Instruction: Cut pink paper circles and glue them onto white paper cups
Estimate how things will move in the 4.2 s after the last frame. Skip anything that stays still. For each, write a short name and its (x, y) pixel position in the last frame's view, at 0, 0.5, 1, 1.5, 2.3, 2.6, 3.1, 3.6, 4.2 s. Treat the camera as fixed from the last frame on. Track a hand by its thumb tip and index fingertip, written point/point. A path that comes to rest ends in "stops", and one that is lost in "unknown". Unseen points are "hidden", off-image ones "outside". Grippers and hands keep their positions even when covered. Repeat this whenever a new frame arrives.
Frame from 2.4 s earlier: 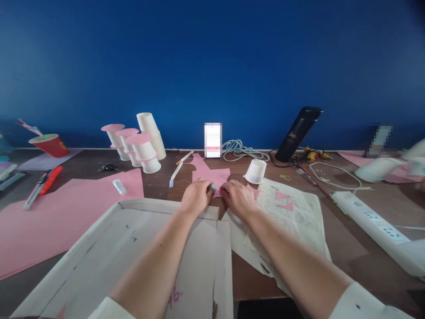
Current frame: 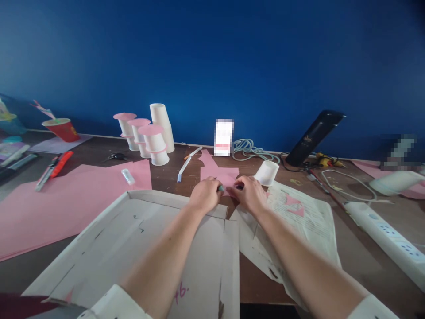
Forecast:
small teal glue roll: (220, 188) (221, 189) (223, 183) (231, 185) (230, 186) (228, 185) (222, 185) (221, 188) (219, 189)
left hand: (221, 190)/(222, 189) (221, 191)/(222, 189) (223, 187)/(226, 183) (230, 186)/(237, 181) (230, 187)/(234, 185) (229, 187)/(230, 185) (221, 187)/(223, 185) (220, 190)/(222, 190) (218, 192)/(219, 191)

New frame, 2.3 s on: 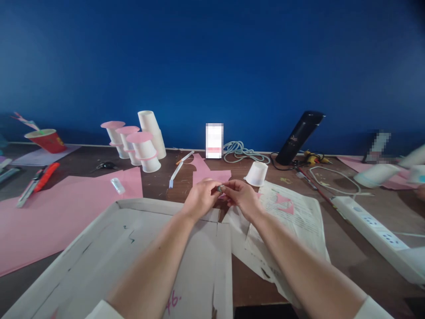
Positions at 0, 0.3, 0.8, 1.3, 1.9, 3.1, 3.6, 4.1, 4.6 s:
small teal glue roll: (220, 189) (218, 188) (213, 188) (212, 192) (210, 192) (205, 182) (191, 181) stops
pink paper circle: (219, 191) (219, 191) (219, 191) (219, 191) (215, 191) (217, 180) (224, 174) (221, 169) (215, 168)
left hand: (220, 190)/(225, 188) (220, 190)/(221, 188) (212, 190)/(214, 188) (211, 194)/(214, 193) (210, 195)/(211, 194) (205, 185)/(206, 181) (193, 183)/(190, 181) (215, 173)/(212, 171) (215, 179)/(212, 179)
right hand: (220, 186)/(222, 187) (220, 186)/(222, 189) (224, 185)/(226, 184) (225, 190)/(226, 191) (222, 191)/(222, 195) (225, 176)/(226, 173) (229, 173)/(230, 173) (232, 169)/(230, 167) (229, 171)/(233, 166)

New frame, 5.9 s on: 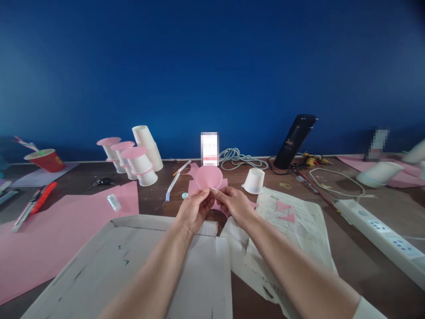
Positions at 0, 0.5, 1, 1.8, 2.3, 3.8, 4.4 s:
pink paper circle: (209, 178) (207, 179) (215, 181) (222, 186) (221, 186) (219, 189) (209, 183)
left hand: (211, 189)/(211, 189) (209, 187)/(208, 188) (212, 190)/(210, 198) (215, 194)/(218, 192) (214, 196)/(218, 192) (214, 199)/(216, 201) (214, 192)/(211, 194)
right hand: (212, 188)/(219, 199) (208, 193)/(216, 199) (217, 193)/(223, 196) (216, 191)/(225, 196) (217, 194)/(226, 197) (222, 192)/(229, 194) (217, 189)/(219, 191)

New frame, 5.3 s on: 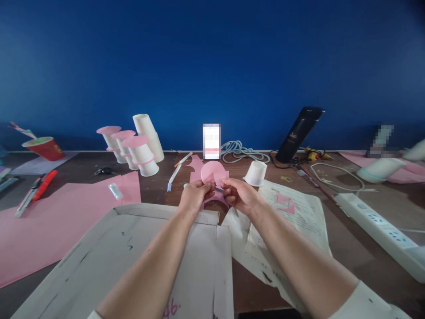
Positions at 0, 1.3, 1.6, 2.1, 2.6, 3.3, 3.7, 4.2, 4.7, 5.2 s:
pink paper circle: (212, 173) (214, 173) (214, 175) (208, 174) (208, 172) (208, 172) (207, 173) (203, 173) (201, 169) (198, 172)
white paper cup: (256, 174) (256, 174) (256, 174) (256, 174) (256, 174) (256, 174) (257, 172) (257, 173) (222, 182) (210, 191)
left hand: (215, 181)/(213, 185) (217, 181)/(215, 182) (218, 180)/(215, 181) (216, 178)/(212, 184) (215, 177)/(210, 183) (212, 178)/(209, 183) (212, 179)/(210, 182) (210, 178)/(207, 181) (205, 174)/(202, 178) (198, 172)/(197, 172)
right hand: (222, 181)/(224, 184) (219, 182)/(222, 185) (218, 183)/(221, 185) (219, 179)/(221, 181) (223, 174)/(222, 179) (246, 163)/(276, 153) (244, 169)/(271, 160) (247, 170)/(267, 160) (212, 186)/(230, 159) (201, 199)/(218, 165)

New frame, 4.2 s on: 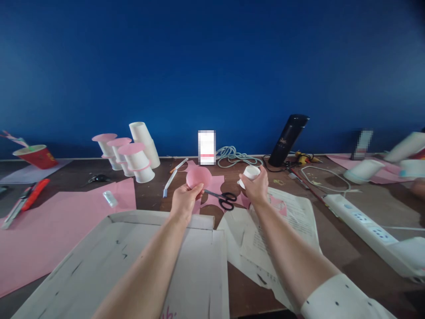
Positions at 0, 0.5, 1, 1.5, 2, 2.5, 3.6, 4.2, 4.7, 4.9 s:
pink paper circle: (199, 178) (196, 175) (193, 178) (202, 183) (204, 186) (204, 188) (211, 187) stops
white paper cup: (250, 177) (216, 187) (205, 195) (208, 202) (208, 202) (208, 202) (208, 202) (210, 204) stops
left hand: (205, 183)/(202, 186) (200, 179)/(197, 184) (193, 177)/(193, 177) (192, 185)/(199, 176) (192, 184)/(200, 174) (195, 177)/(192, 175) (213, 189)/(216, 182) stops
right hand: (242, 174)/(260, 165) (208, 191)/(224, 164) (197, 205)/(213, 170) (221, 178)/(224, 169) (216, 180)/(218, 176) (215, 183)/(215, 180) (217, 179)/(217, 185) (207, 209)/(214, 173) (209, 205)/(213, 176) (209, 206)/(213, 176)

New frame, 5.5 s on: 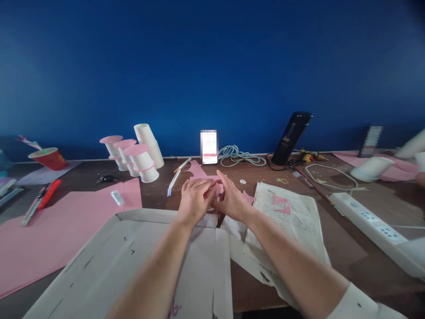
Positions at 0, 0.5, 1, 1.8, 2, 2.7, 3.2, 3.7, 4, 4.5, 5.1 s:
left hand: (215, 188)/(217, 183) (216, 188)/(217, 184) (213, 186)/(214, 173) (207, 186)/(208, 178) (207, 187)/(207, 180) (206, 188)/(209, 185) (205, 189)/(208, 188) (205, 188)/(208, 184) (206, 188)/(209, 184) (206, 188)/(208, 187) (206, 188)/(209, 188)
right hand: (211, 201)/(217, 172) (210, 205)/(218, 172) (208, 207)/(216, 173) (209, 193)/(210, 179) stops

